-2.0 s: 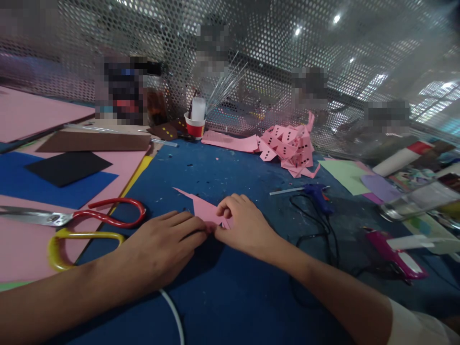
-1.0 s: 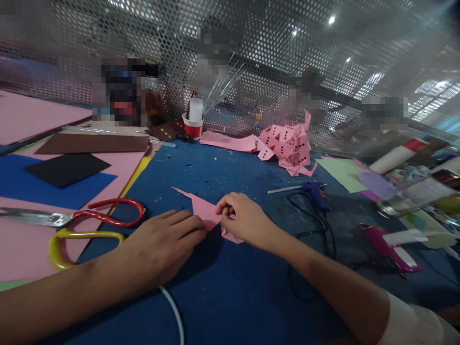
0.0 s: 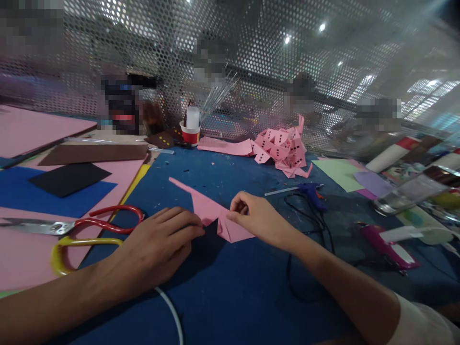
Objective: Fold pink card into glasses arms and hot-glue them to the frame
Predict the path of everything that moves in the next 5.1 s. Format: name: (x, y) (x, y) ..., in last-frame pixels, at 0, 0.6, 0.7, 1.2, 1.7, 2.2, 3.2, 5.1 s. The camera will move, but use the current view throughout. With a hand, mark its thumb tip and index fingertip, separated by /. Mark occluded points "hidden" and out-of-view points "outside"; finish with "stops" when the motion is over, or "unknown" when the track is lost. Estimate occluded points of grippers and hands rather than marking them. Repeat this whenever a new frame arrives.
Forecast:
folded pink card glasses piece: (219, 214) (218, 199) (217, 200) (213, 210) (235, 187) (234, 206) (230, 212) (205, 212)
left hand: (191, 233)/(206, 236) (209, 224)/(211, 225) (211, 226)/(212, 228) (207, 221)/(199, 234) (203, 213)/(203, 226) (207, 221)/(204, 229) (209, 225)/(205, 229) (198, 235)/(196, 241)
right hand: (229, 214)/(232, 213) (230, 201)/(225, 201) (229, 203)/(223, 203) (232, 205)/(215, 207) (244, 184)/(234, 181) (234, 198)/(224, 193) (231, 201)/(223, 197) (222, 234)/(216, 235)

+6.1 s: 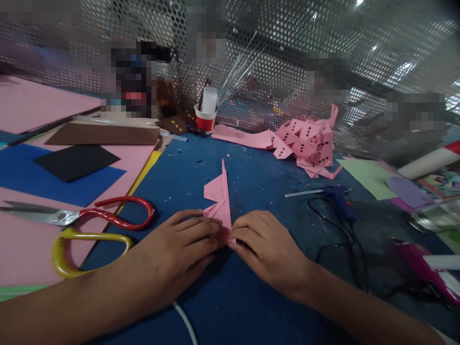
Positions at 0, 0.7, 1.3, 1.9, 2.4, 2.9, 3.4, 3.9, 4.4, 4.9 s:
left hand: (212, 252)/(232, 247) (211, 248)/(225, 243) (210, 250)/(230, 240) (215, 254)/(236, 238) (214, 253)/(234, 236) (213, 248)/(232, 235) (218, 250)/(233, 229) (219, 250)/(231, 219) stops
right hand: (232, 243)/(230, 241) (231, 234)/(237, 238) (232, 234)/(236, 235) (236, 233)/(239, 236) (237, 233)/(239, 236) (235, 235)/(236, 236) (235, 235)/(236, 236) (233, 236)/(232, 229) (232, 235)/(233, 228) (223, 232)/(233, 226)

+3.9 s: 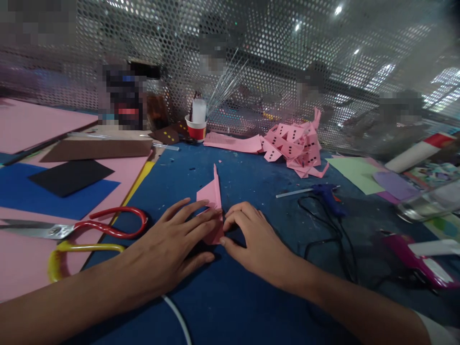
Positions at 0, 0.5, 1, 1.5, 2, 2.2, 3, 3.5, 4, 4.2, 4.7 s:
right hand: (226, 238)/(224, 231) (226, 237)/(226, 230) (217, 235)/(225, 229) (231, 237)/(224, 230) (231, 235)/(224, 229) (226, 236)/(225, 230) (228, 236)/(224, 230) (231, 237)/(224, 230) (227, 235)/(224, 230) (226, 234)/(224, 229) (220, 237)/(224, 229)

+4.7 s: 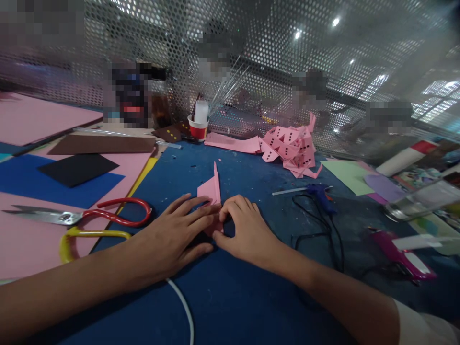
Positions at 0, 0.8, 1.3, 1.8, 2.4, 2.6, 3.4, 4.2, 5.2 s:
folded pink card glasses piece: (213, 200) (214, 200) (213, 200) (214, 200) (214, 200) (213, 200) (212, 198) (219, 192) (209, 188)
left hand: (212, 247)/(223, 219) (212, 246)/(223, 218) (213, 246)/(222, 219) (213, 246)/(222, 220) (214, 247)/(223, 220) (214, 247)/(222, 217) (213, 246)/(225, 224) (206, 233)/(219, 224) (217, 209)/(222, 210)
right hand: (219, 229)/(222, 221) (229, 229)/(222, 223) (227, 226)/(222, 223) (226, 221)/(223, 221) (225, 216)/(224, 217) (225, 215)/(224, 217) (220, 171)/(221, 174) (232, 165)/(239, 168) (242, 214)/(245, 210)

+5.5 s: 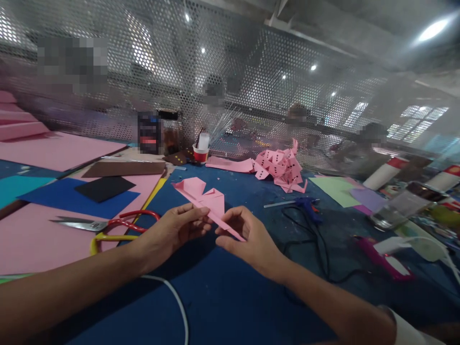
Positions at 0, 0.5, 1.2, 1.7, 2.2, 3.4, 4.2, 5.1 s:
folded pink card glasses piece: (203, 200) (208, 206) (216, 221) stops
left hand: (210, 210)/(206, 216) (215, 222)/(209, 229) (206, 233)/(215, 236) (206, 239)/(214, 244) (209, 243)/(217, 248) (217, 235)/(214, 240) (214, 234)/(213, 233) (212, 242)/(216, 245)
right hand: (217, 240)/(223, 222) (223, 241)/(214, 239) (223, 244)/(218, 243) (219, 247)/(219, 244) (216, 250)/(220, 247) (219, 237)/(223, 247) (219, 242)/(223, 245) (219, 244)/(224, 244)

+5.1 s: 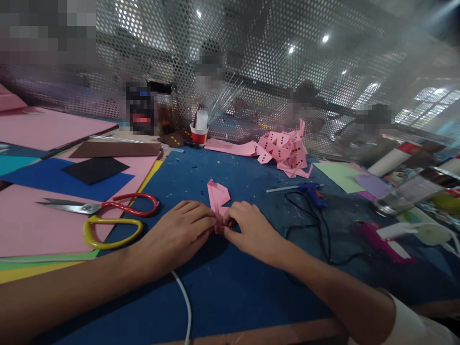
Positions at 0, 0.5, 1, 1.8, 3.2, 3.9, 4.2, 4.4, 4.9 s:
left hand: (213, 226)/(216, 228) (212, 228)/(214, 231) (208, 229)/(212, 233) (210, 230)/(214, 231) (209, 234)/(213, 234) (204, 242)/(219, 234) (202, 245)/(219, 234) (203, 245)/(220, 235) (202, 241)/(216, 234)
right hand: (220, 228)/(225, 228) (222, 228)/(225, 226) (223, 227)/(225, 227) (225, 228)/(224, 226) (226, 228)/(224, 226) (231, 229)/(223, 226) (228, 228)/(223, 226) (224, 228)/(223, 226) (223, 230)/(223, 226)

